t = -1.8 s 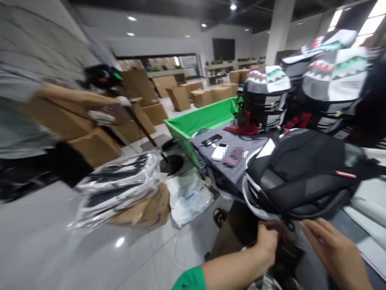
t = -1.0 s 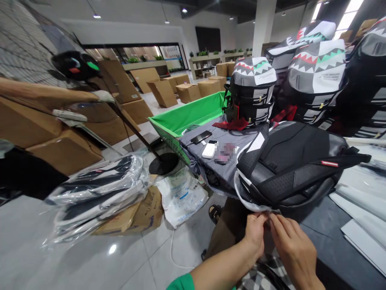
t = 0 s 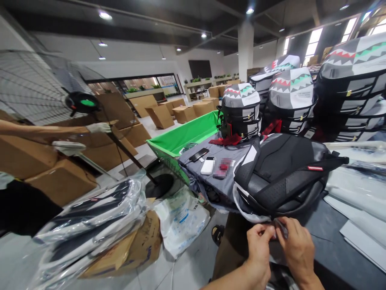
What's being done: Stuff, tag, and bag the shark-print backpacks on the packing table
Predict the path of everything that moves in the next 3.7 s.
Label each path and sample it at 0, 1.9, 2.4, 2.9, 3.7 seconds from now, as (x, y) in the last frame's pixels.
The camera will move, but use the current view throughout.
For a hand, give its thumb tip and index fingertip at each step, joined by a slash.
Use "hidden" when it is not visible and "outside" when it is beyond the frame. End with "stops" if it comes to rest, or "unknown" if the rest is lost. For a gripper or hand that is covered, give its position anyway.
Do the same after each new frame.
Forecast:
black shark-print backpack: (282, 175) (270, 177) (273, 178) (278, 180) (280, 175)
white translucent wrapping strip: (262, 220) (272, 228) (269, 226) stops

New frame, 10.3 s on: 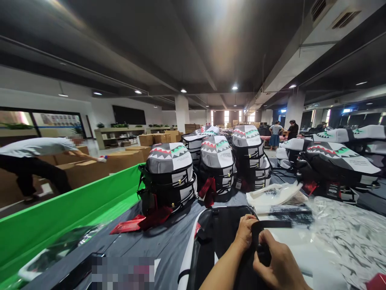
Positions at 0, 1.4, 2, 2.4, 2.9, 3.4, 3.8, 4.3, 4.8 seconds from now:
black shark-print backpack: (232, 254) (236, 270) (232, 270) (230, 288) (231, 277) (234, 261) (233, 270) (235, 271) (232, 278)
left hand: (256, 228)/(261, 225) outside (218, 233)/(218, 218) (221, 239)/(218, 233) (245, 247)/(234, 231) (244, 246)/(239, 230) (239, 233)/(235, 221) outside (240, 285)/(239, 259)
right hand: (257, 247)/(258, 245) (235, 215)/(236, 206) (241, 228)/(242, 219) (239, 237)/(241, 234) (236, 224)/(238, 222) (239, 214)/(242, 212) (243, 251)/(237, 240) (228, 274)/(222, 258) unknown

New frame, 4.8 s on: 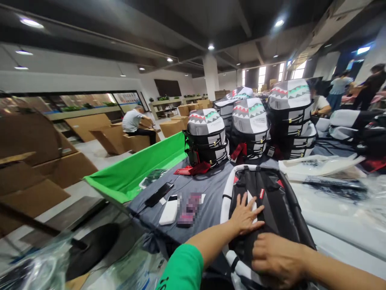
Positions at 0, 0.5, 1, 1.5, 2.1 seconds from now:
black shark-print backpack: (262, 217) (269, 219) (277, 232) (277, 212) (277, 212)
clear plastic bag: (332, 197) (332, 197) (332, 197) (329, 198) (350, 197)
left hand: (266, 225)/(267, 209) (260, 229)/(265, 211) (277, 219)/(268, 198) (269, 214)/(266, 197) (267, 216)/(264, 197)

